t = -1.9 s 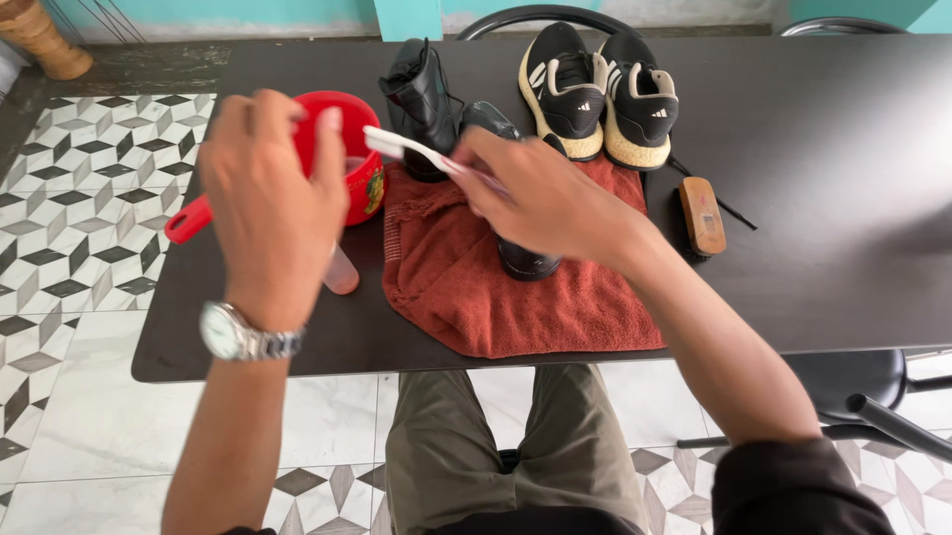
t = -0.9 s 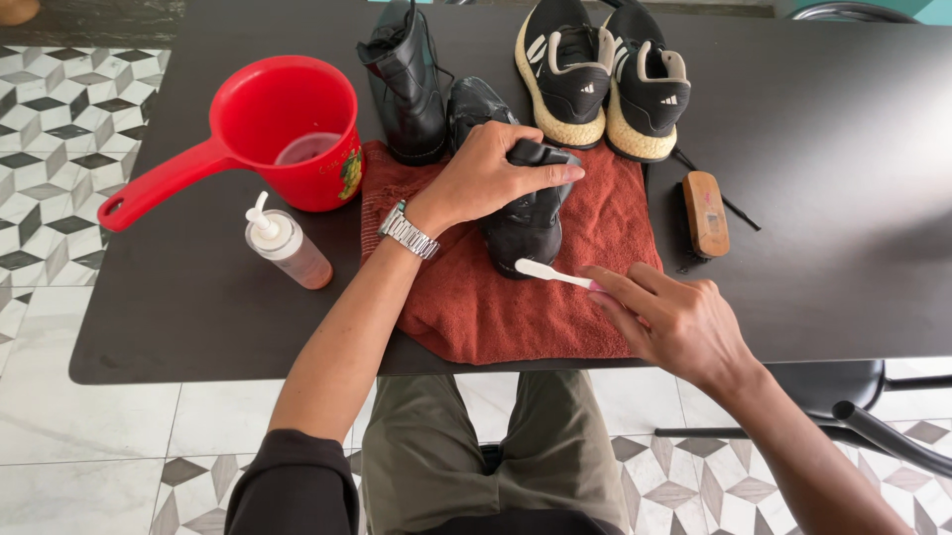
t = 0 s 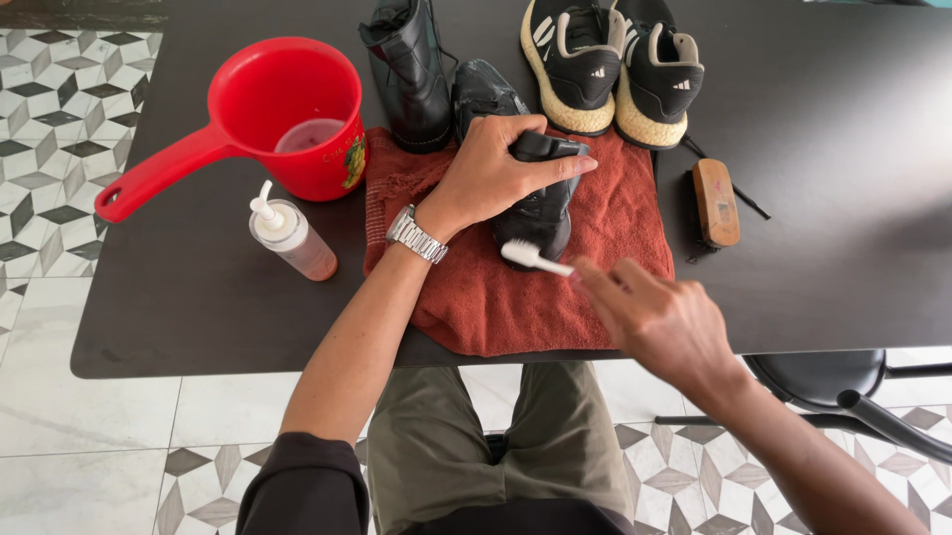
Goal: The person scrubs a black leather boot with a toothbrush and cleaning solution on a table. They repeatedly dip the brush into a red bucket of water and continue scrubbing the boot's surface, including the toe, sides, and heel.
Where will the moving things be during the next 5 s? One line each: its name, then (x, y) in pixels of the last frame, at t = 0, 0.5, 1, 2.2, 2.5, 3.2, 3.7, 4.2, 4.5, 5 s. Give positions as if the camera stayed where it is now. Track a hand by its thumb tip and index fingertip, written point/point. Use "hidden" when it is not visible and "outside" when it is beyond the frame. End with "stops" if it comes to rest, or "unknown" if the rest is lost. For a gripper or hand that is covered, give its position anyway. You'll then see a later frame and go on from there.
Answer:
white and pink toothbrush: (565, 270) (542, 263) (551, 257) (585, 253) (570, 267) (575, 253) (586, 266) (561, 261) (537, 251) (529, 254)
black leather boot: (521, 181) (517, 182) (519, 183) (523, 181) (522, 181) (520, 182) (522, 180) (495, 179) (485, 177) (478, 182)
left hand: (589, 165)/(524, 170) (590, 172)/(524, 175) (590, 173)/(522, 176) (580, 167)/(526, 174) (581, 168)/(526, 174) (584, 167)/(525, 172) (569, 161)/(521, 171) (517, 145)/(471, 164) (483, 146)/(436, 163) (485, 150)/(431, 167)
right hand: (594, 286)/(577, 267) (566, 282)/(559, 264) (571, 283)/(562, 261) (606, 274)/(590, 250) (593, 281)/(578, 258) (592, 272)/(582, 257) (608, 278)/(596, 264) (576, 275)/(566, 257) (552, 261)/(534, 242) (550, 267)/(527, 241)

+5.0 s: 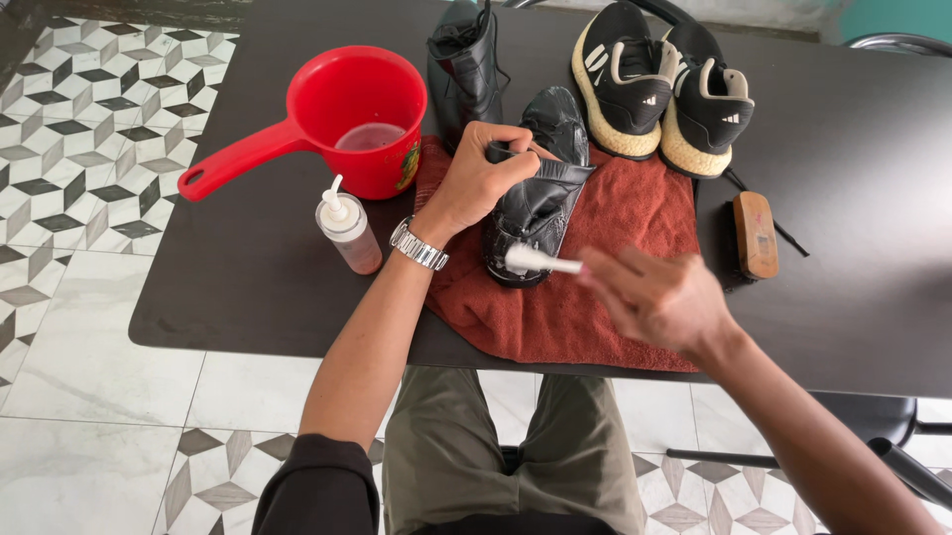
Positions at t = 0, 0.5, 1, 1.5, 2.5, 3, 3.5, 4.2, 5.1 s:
white and pink toothbrush: (573, 266) (567, 280) (578, 263) (588, 266) (593, 275) (616, 269) (566, 299) (560, 323) (562, 300)
left hand: (546, 163)/(495, 174) (543, 161)/(495, 175) (543, 164)/(495, 176) (541, 165)/(496, 179) (543, 165)/(495, 177) (545, 168)/(500, 181) (526, 159)/(496, 175) (527, 159)/(495, 174) (492, 139)/(466, 163)
right hand: (593, 280)/(572, 253) (589, 293)/(566, 269) (595, 279)/(581, 256) (597, 280)/(586, 258) (606, 290)/(587, 267) (620, 291)/(606, 277) (561, 331)/(569, 300) (559, 353)/(561, 327) (556, 331)/(565, 307)

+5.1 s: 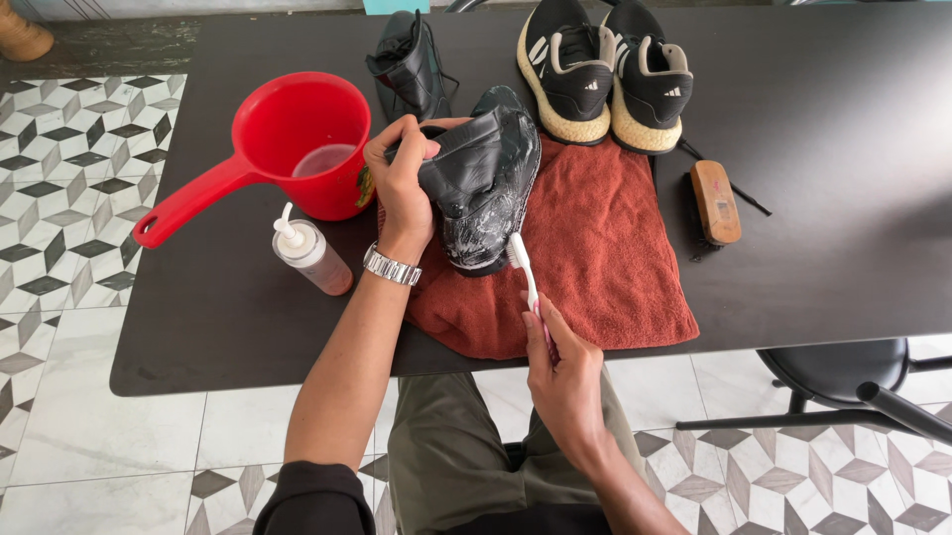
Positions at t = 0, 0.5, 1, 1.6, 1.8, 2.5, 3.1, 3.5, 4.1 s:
white and pink toothbrush: (531, 291) (526, 285) (525, 264) (541, 292) (528, 304) (534, 287) (534, 291) (535, 302) (520, 319)
left hand: (433, 145)/(412, 172) (450, 142)/(429, 169) (458, 146)/(437, 177) (435, 146)/(415, 172) (433, 140)/(422, 173) (452, 153)/(431, 175) stops
right hand: (528, 322)/(536, 298) (524, 317)/(524, 296) (521, 289)/(522, 266) (540, 321)/(543, 292) (529, 332)/(529, 305) (532, 319)/(540, 293) (532, 324)/(542, 298) (534, 334)/(540, 310) (520, 352)/(526, 324)

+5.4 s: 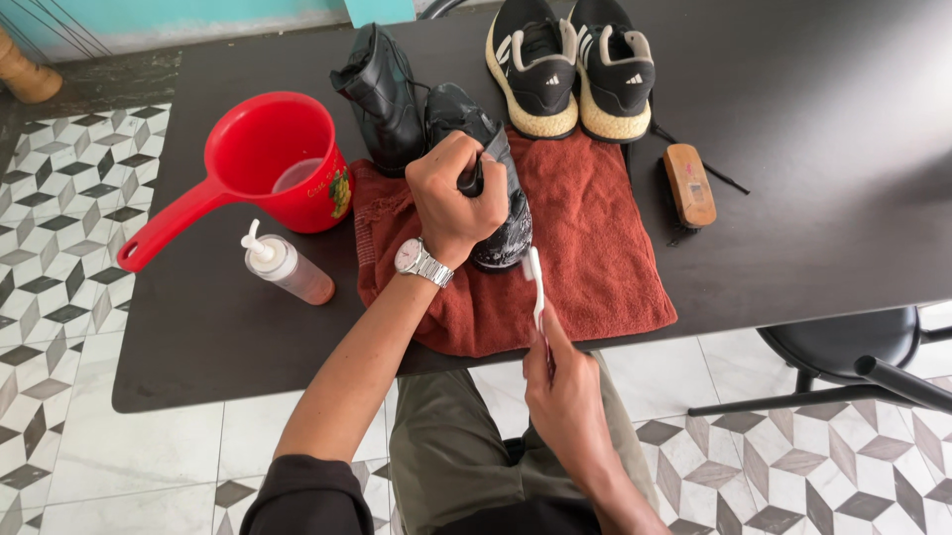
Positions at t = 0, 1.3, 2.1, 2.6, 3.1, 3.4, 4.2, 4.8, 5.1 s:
white and pink toothbrush: (538, 303) (544, 283) (509, 289) (501, 287) (499, 203) (504, 291) (534, 303) (600, 285) (699, 281)
black leather boot: (482, 178) (478, 178) (440, 183) (435, 182) (434, 183) (433, 184) (446, 182) (531, 193) (618, 207)
left hand: (481, 157)/(461, 188) (474, 185)/(447, 222) (372, 227)/(377, 249) (379, 222)/(368, 251) (377, 224)/(369, 252) (379, 224)/(368, 254) (412, 238)/(387, 242) (523, 180)/(519, 184) (632, 163)/(670, 171)
right hand: (539, 340)/(535, 298) (544, 309)/(543, 281) (512, 326)/(508, 281) (504, 329)/(510, 282) (502, 234)/(500, 197) (506, 333)/(512, 291) (534, 342)/(537, 299) (595, 324)/(602, 286) (683, 328)/(690, 276)

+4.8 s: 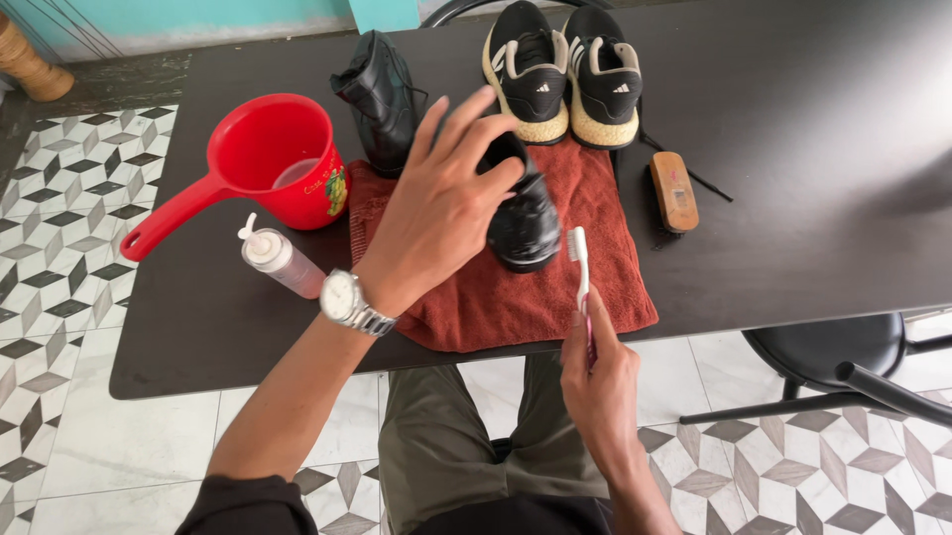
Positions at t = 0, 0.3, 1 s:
white and pink toothbrush: (583, 285) (674, 280) (611, 279)
black leather boot: (513, 193) (589, 206) (533, 228)
left hand: (507, 181)/(501, 185) (601, 165)/(636, 172) (607, 150)/(588, 133)
right hand: (577, 322)/(585, 286) (658, 325)/(665, 276) (607, 312)/(613, 280)

